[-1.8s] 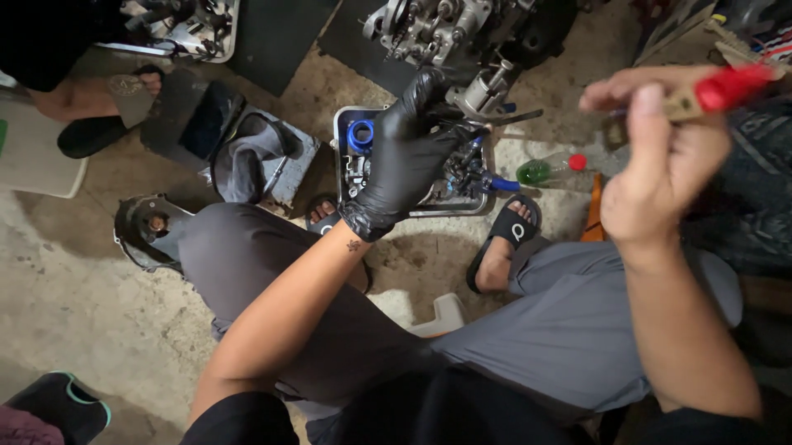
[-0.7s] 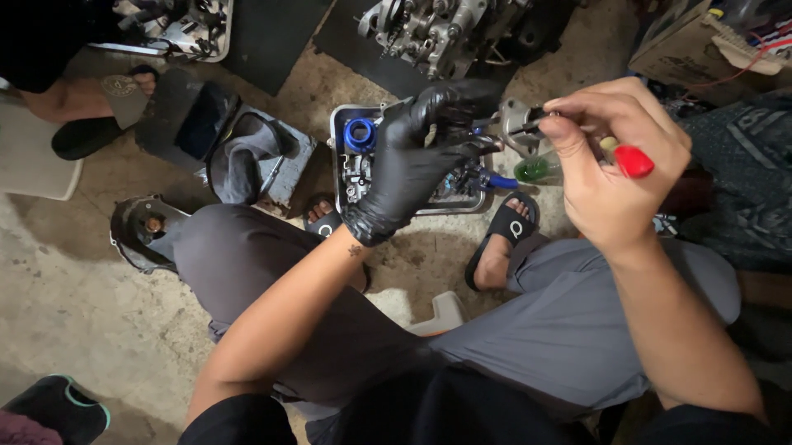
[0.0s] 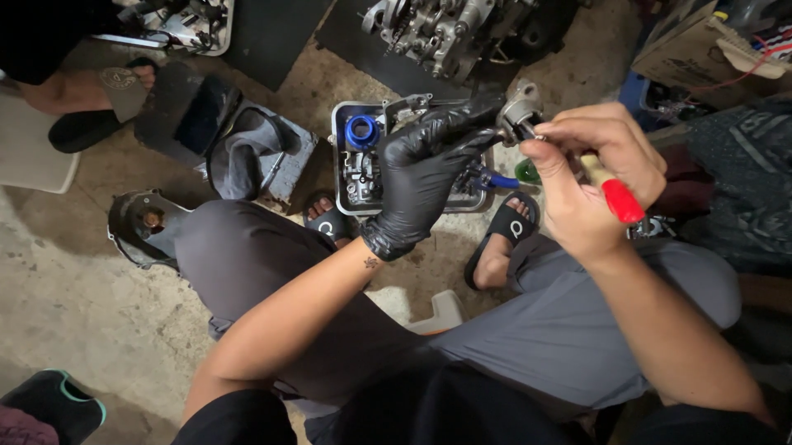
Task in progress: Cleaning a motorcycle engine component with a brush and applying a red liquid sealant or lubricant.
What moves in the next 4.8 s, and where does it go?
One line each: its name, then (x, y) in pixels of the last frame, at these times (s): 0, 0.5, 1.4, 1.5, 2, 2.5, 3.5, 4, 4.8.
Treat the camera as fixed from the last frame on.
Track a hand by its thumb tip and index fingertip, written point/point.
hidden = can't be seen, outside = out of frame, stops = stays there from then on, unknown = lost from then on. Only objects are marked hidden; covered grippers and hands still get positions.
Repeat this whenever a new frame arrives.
wooden paintbrush with red handle tip: (595, 171) (585, 184) (570, 202) (562, 207) (550, 211) (561, 205) (545, 202) (562, 204) (548, 207)
silver flanged engine part with plunger: (520, 115) (516, 122) (516, 123) (511, 125) (505, 128) stops
left hand: (484, 141)/(480, 112) (481, 125)/(482, 109) (485, 126)/(485, 96) (485, 122)/(487, 98) (483, 129)/(468, 101) (483, 115)/(478, 110) (478, 121)/(468, 97) (471, 103)/(471, 106) (484, 123)/(474, 101)
right hand: (523, 138)/(546, 135) (515, 146)/(534, 141) (506, 155)/(521, 144) (504, 158)/(516, 146) (482, 159)/(504, 152) (489, 157)/(512, 149) (470, 165)/(489, 152) (487, 161)/(507, 153) (477, 166)/(494, 155)

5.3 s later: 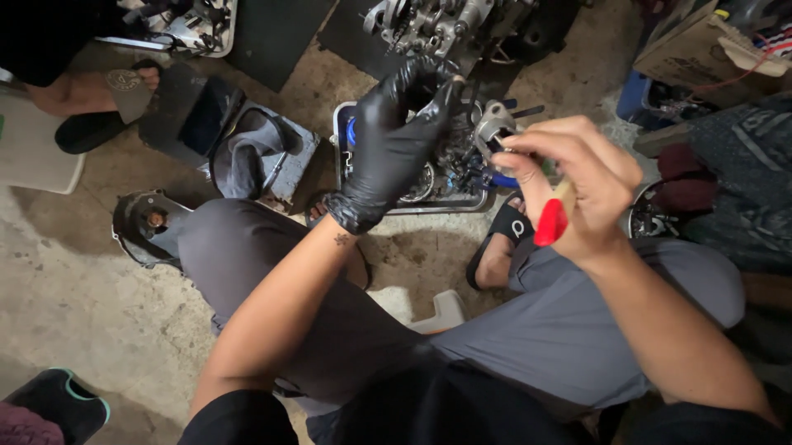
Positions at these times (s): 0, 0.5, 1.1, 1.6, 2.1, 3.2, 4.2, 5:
wooden paintbrush with red handle tip: (566, 194) (618, 162) (563, 205) (553, 208) (547, 203) (538, 199) (529, 204) (538, 199)
silver flanged engine part with plunger: (496, 130) (532, 103) (505, 120) (499, 124) (489, 126) (477, 136) (473, 140) (478, 133)
left hand: (455, 94)/(455, 90) (482, 113)/(480, 89) (480, 114)/(470, 95) (483, 120)/(480, 89) (468, 105)/(456, 96) (454, 110)/(457, 88) (447, 125)/(472, 105) (475, 126)/(479, 102)
right hand: (499, 151)/(511, 144) (548, 117)/(566, 114) (489, 155)/(508, 150) (483, 159)/(503, 150) (475, 162)/(491, 152) (466, 164)/(476, 155) (458, 175)/(468, 160) (475, 164)/(476, 155)

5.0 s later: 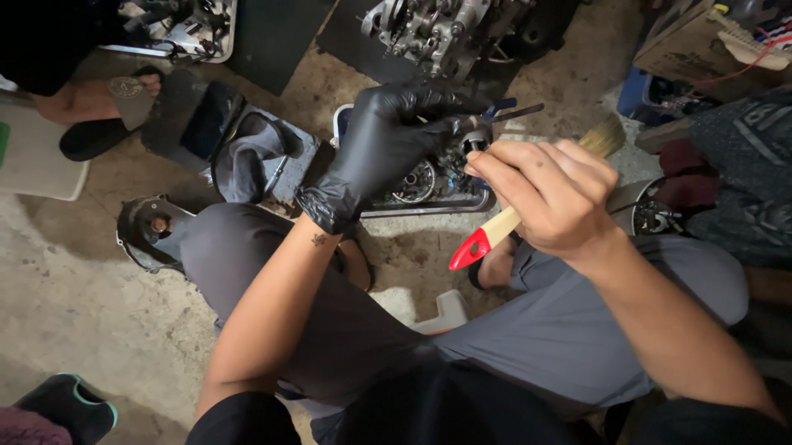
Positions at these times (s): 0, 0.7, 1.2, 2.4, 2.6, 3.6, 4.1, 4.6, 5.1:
wooden paintbrush with red handle tip: (535, 198) (541, 196) (561, 193) (563, 186) (566, 185) (562, 187) (572, 177) (644, 175) (591, 134)
silver flanged engine part with plunger: (474, 133) (478, 133) (493, 114) (499, 96) (498, 97) (491, 102) (490, 110) (479, 94) (465, 85)
left hand: (471, 126)/(474, 102) (467, 105)/(460, 110) (459, 91)/(458, 90) (471, 108)/(470, 86) (473, 113)/(470, 74) (438, 98)/(446, 73) (471, 116)/(479, 85) (469, 114)/(469, 76) (453, 111)/(445, 66)
right hand: (471, 164)/(473, 155) (478, 156)/(481, 147) (495, 145)/(510, 134) (506, 138)/(511, 129) (512, 132)/(509, 126) (501, 142)/(503, 132) (530, 116)/(520, 116) (606, 142)/(566, 110) (555, 146)/(571, 99)

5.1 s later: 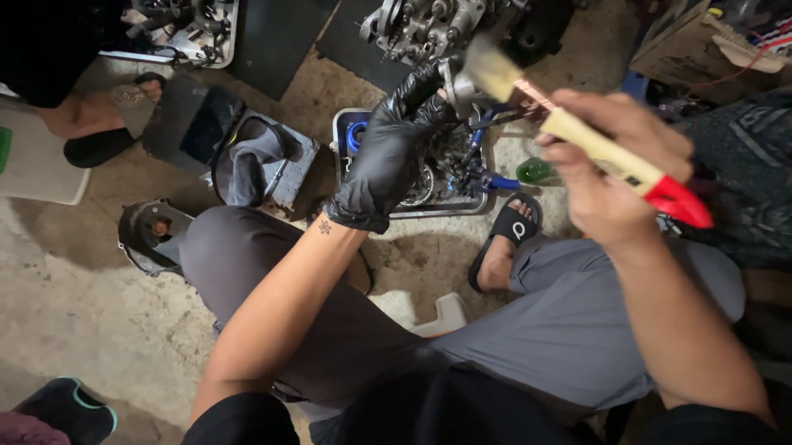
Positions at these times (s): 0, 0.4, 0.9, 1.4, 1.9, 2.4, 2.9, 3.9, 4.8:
wooden paintbrush with red handle tip: (584, 137) (608, 159) (590, 174) (562, 176) (605, 142) (575, 159) (587, 166) (575, 172) (588, 142)
silver flanged engine part with plunger: (462, 89) (468, 92) (480, 101) (477, 98) (485, 110) (471, 103) (480, 112) (479, 111) (492, 129)
left hand: (449, 115)/(442, 71) (455, 112)/(448, 76) (464, 124)/(458, 79) (448, 125)/(452, 82) (464, 127)/(464, 90) (456, 127)/(459, 86) (467, 138)/(469, 94) (464, 139)/(465, 96) (471, 150)/(468, 119)
right hand: (548, 149)/(564, 102) (574, 144)/(560, 122) (548, 147)/(535, 139) (527, 154)/(530, 133) (581, 130)/(592, 100) (554, 145)/(540, 126) (558, 139)/(543, 124) (542, 145)/(535, 132) (563, 122)/(564, 106)

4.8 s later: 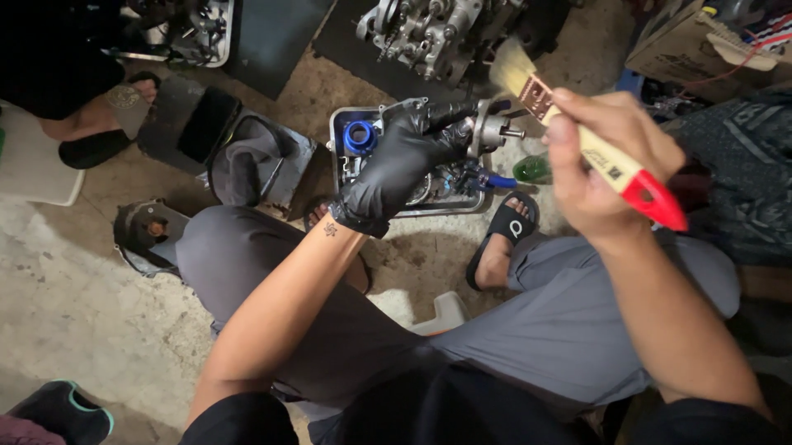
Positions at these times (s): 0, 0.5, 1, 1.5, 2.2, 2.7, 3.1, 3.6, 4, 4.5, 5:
wooden paintbrush with red handle tip: (587, 140) (582, 165) (566, 157) (565, 161) (591, 166) (596, 162) (586, 156) (597, 150) (624, 168) (645, 131) (628, 136)
silver flanged engine part with plunger: (490, 129) (474, 120) (482, 126) (475, 111) (477, 111) (486, 132) (490, 132) (483, 117) (473, 96) (487, 103) (485, 106)
left hand: (469, 149)/(466, 119) (459, 143)/(455, 113) (461, 142)/(447, 118) (458, 137)/(460, 94) (460, 141)/(463, 96) (471, 148)/(473, 113) (469, 145)/(475, 118) (464, 141)/(467, 99) (464, 121)/(456, 79) (468, 124)/(463, 90) (458, 136)/(459, 86)
right hand: (561, 120)/(562, 104) (554, 140)/(546, 129) (542, 130)/(540, 112) (545, 138)/(543, 122) (559, 139)/(546, 127) (566, 133)/(556, 120) (560, 131)/(561, 114) (577, 133)/(580, 106) (603, 135)/(601, 129) (606, 90)/(593, 115) (594, 103)/(576, 124)

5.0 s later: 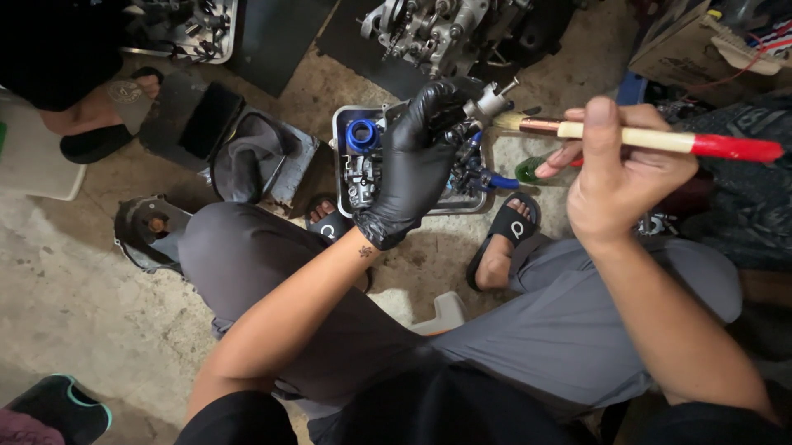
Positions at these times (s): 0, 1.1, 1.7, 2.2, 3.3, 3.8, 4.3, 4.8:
wooden paintbrush with red handle tip: (634, 136) (640, 139) (652, 105) (647, 117) (592, 162) (608, 172) (551, 168) (548, 170)
silver flanged engine part with plunger: (490, 104) (499, 121) (519, 145) (496, 116) (477, 95) (475, 97) (472, 90) (465, 92)
left hand: (462, 134)/(464, 83) (473, 146)/(477, 103) (485, 162)/(504, 128) (483, 130)/(479, 97) (468, 118)/(468, 90) (463, 120)/(458, 88) (452, 114)/(445, 90) (455, 110)/(447, 82)
right hand: (600, 102)/(581, 123) (600, 107)/(589, 139) (649, 76)/(608, 97) (648, 110)/(640, 89) (572, 144)/(563, 140) (572, 143)/(561, 145) (536, 153)/(533, 142) (531, 143)/(534, 148)

